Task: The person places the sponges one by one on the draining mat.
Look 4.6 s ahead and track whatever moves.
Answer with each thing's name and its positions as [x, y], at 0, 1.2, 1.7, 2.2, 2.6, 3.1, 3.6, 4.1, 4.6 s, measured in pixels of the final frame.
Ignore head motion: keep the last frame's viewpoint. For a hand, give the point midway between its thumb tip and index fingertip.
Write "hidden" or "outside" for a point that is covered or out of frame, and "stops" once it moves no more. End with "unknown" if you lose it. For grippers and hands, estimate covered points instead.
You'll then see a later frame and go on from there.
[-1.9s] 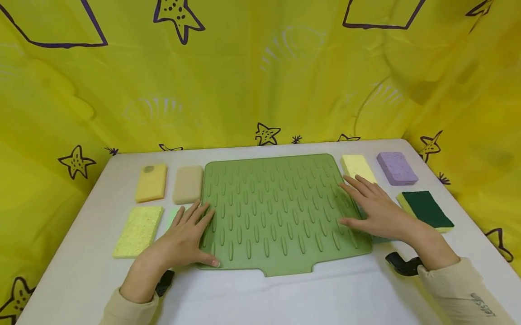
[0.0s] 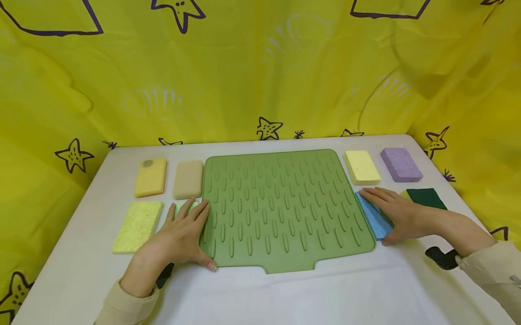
blue sponge: [379, 213] [374, 211] [356, 207] [336, 206] [321, 206] [303, 209] [284, 215] [268, 220] [253, 225]
right hand: [373, 217] [367, 211] [347, 208] [327, 207] [314, 207] [296, 211] [276, 216] [260, 221] [245, 227]

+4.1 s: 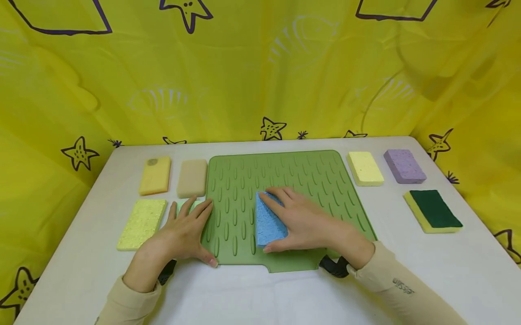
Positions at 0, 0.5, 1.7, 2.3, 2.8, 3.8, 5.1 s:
blue sponge: [273, 219] [257, 224] [233, 228] stops
right hand: [264, 220] [249, 226] [224, 230] [224, 233] [226, 232] [240, 219] [306, 206]

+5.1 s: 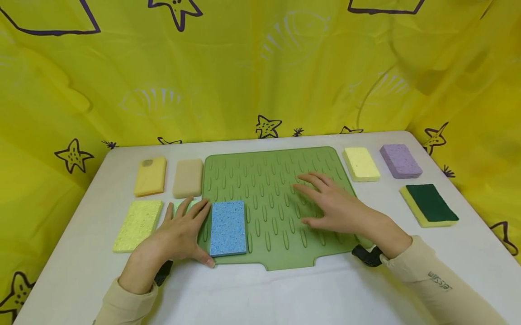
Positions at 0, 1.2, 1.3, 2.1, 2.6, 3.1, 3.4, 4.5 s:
yellow sponge with dark green scouring pad: [429, 204] [429, 204] [429, 204] [429, 204] [429, 204] [429, 203] [429, 203] [416, 200]
right hand: [301, 203] [380, 205] [384, 205] [415, 209] [419, 212] [424, 205] [422, 203] [409, 198]

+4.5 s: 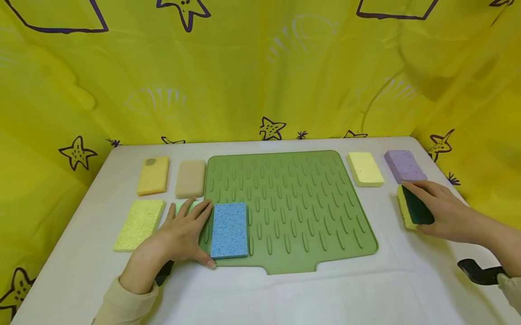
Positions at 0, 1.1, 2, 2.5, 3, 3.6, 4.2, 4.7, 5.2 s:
yellow sponge with dark green scouring pad: [422, 207] [391, 205] [364, 207] [355, 208] [343, 210] [327, 212] [316, 213] [308, 214] [300, 219]
right hand: [413, 204] [384, 205] [356, 208] [346, 208] [335, 210] [320, 211] [308, 212] [301, 215] [292, 218]

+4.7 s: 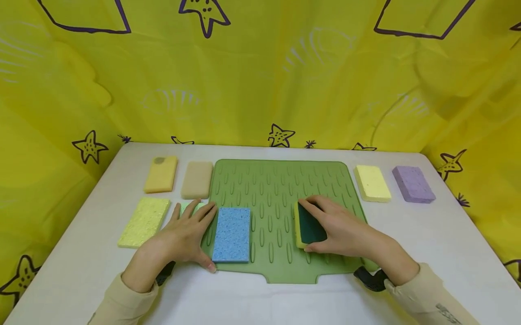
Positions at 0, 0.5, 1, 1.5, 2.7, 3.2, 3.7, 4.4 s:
yellow sponge with dark green scouring pad: [313, 225] [304, 228] [293, 228] [287, 231] [275, 234] stops
right hand: [306, 224] [296, 226] [284, 229] [279, 231] [265, 234] [269, 237] stops

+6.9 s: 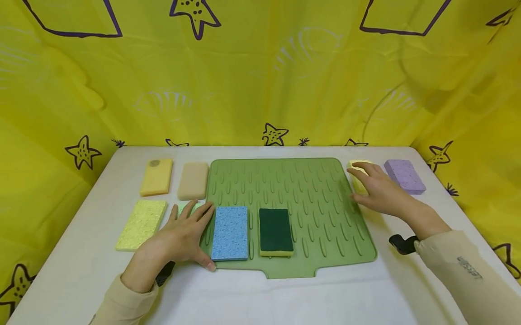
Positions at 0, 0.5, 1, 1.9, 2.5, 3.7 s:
right hand: [354, 182] [361, 179] [362, 177] [361, 176] [359, 176] [364, 173]

